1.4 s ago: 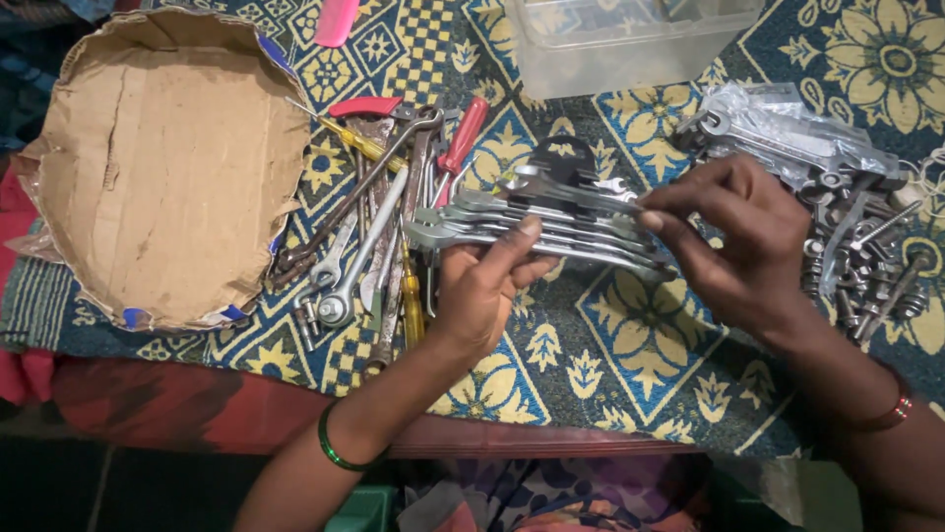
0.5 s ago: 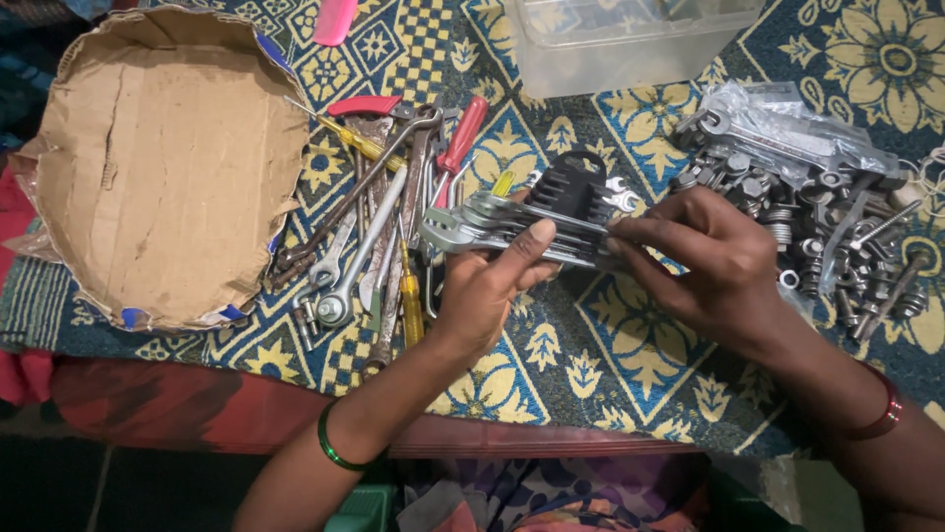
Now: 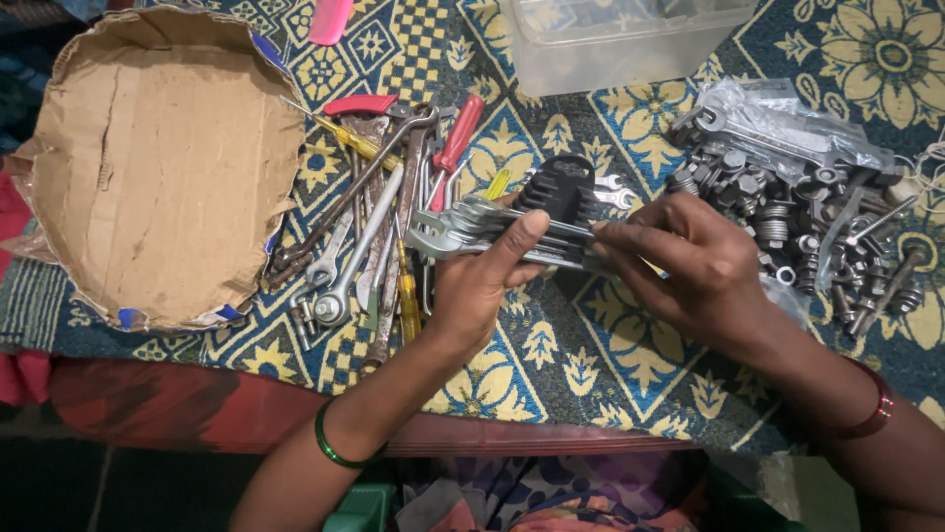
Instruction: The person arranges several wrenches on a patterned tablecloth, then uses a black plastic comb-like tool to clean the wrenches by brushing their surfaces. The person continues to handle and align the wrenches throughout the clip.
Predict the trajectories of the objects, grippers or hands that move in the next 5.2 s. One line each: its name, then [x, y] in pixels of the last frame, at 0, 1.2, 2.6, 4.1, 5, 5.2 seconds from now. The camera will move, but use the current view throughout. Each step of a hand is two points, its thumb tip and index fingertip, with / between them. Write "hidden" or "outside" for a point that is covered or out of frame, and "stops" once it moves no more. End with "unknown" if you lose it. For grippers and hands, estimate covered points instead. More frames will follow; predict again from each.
left hand: [531, 219]/[538, 198] [531, 225]/[536, 205] [483, 203]/[510, 202] [531, 226]/[533, 208] stops
right hand: [605, 256]/[604, 228] [614, 254]/[595, 242] [620, 227]/[590, 191] [610, 222]/[593, 203] stops

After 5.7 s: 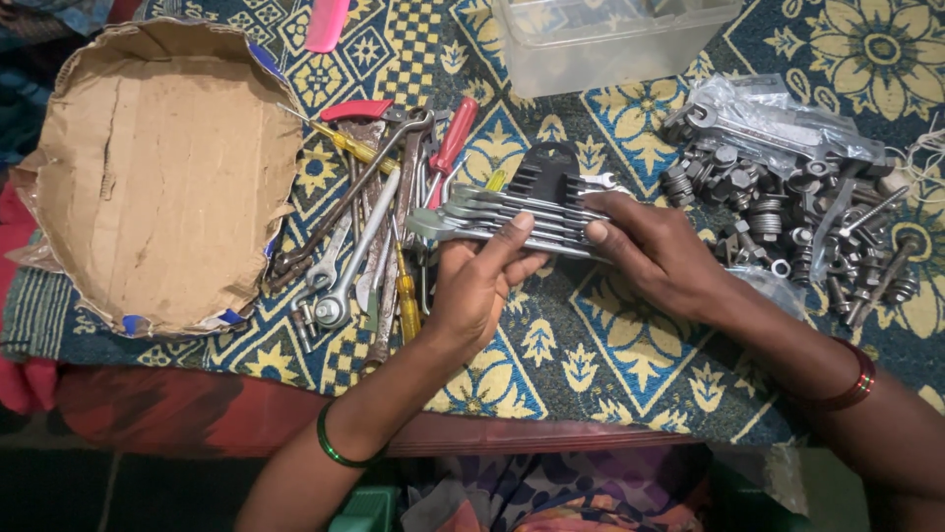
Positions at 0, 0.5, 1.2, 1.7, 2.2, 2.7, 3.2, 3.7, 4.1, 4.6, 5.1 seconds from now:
black plastic holder with wrench set: [532, 214] [529, 216] [447, 169] [453, 175] [513, 207] [539, 230] [540, 233] [533, 244] [533, 248] [548, 261] [553, 258]
slim silver open-ended wrench: hidden hidden [564, 196] [574, 204] [626, 132] [559, 203] [557, 211] [553, 233] [548, 236] hidden hidden
left hand: [521, 222]/[523, 207] [517, 222]/[518, 212] [424, 182]/[424, 160] [433, 188]/[439, 173] [493, 216]/[494, 204] [523, 237]/[527, 228] [524, 239]/[530, 229] [521, 235]/[525, 218] [518, 238]/[525, 227] [541, 260]/[536, 238] [550, 257]/[544, 234]
right hand: [594, 227]/[579, 213] [597, 226]/[577, 209] [616, 221]/[616, 196] [620, 228]/[621, 214] [692, 152]/[679, 153] [631, 225]/[627, 208] [627, 229]/[627, 210] [615, 257]/[611, 230] [614, 268]/[606, 237] [609, 267]/[603, 242] [611, 262]/[605, 249]

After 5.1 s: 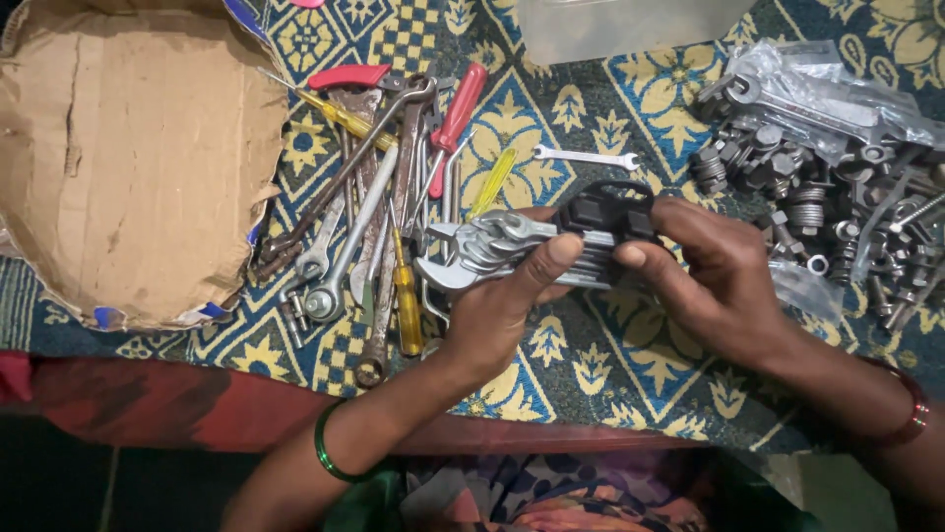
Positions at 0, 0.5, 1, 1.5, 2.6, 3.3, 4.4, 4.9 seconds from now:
black plastic holder with wrench set: [564, 244] [589, 211] [582, 239] [577, 241] [598, 250] [588, 238] [581, 232] [574, 234]
small silver open-ended wrench: [588, 218] [588, 218] [588, 218] [588, 218] [588, 218] [629, 141] [592, 185] [572, 215]
left hand: [561, 246]/[554, 213] [572, 255]/[436, 93] [557, 245]/[545, 226] [548, 240]/[542, 224] [558, 270]/[566, 231] [554, 241]/[549, 218] [548, 226]/[533, 183] [550, 234]/[535, 186]
right hand: [630, 250]/[624, 233] [644, 203]/[623, 211] [617, 231]/[599, 217] [614, 249]/[608, 218] [626, 209]/[626, 158] [665, 160]/[663, 154] [657, 195]/[654, 186] [640, 228]/[627, 208]

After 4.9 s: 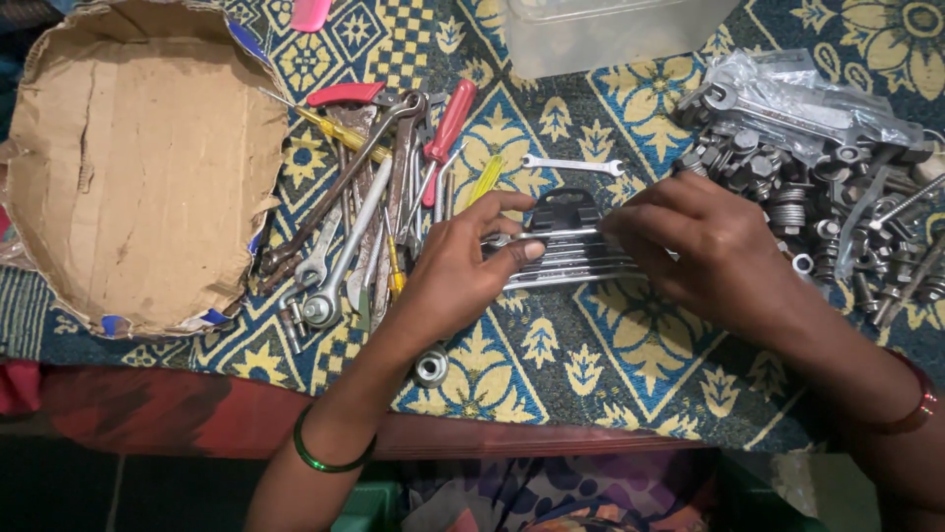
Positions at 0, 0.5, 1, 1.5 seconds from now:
left hand: [540, 248]/[526, 204] [553, 249]/[527, 217] [540, 238]/[534, 219] [542, 244]/[540, 225]
right hand: [627, 242]/[613, 223] [616, 249]/[603, 223] [612, 239]/[601, 225] [605, 231]/[589, 213]

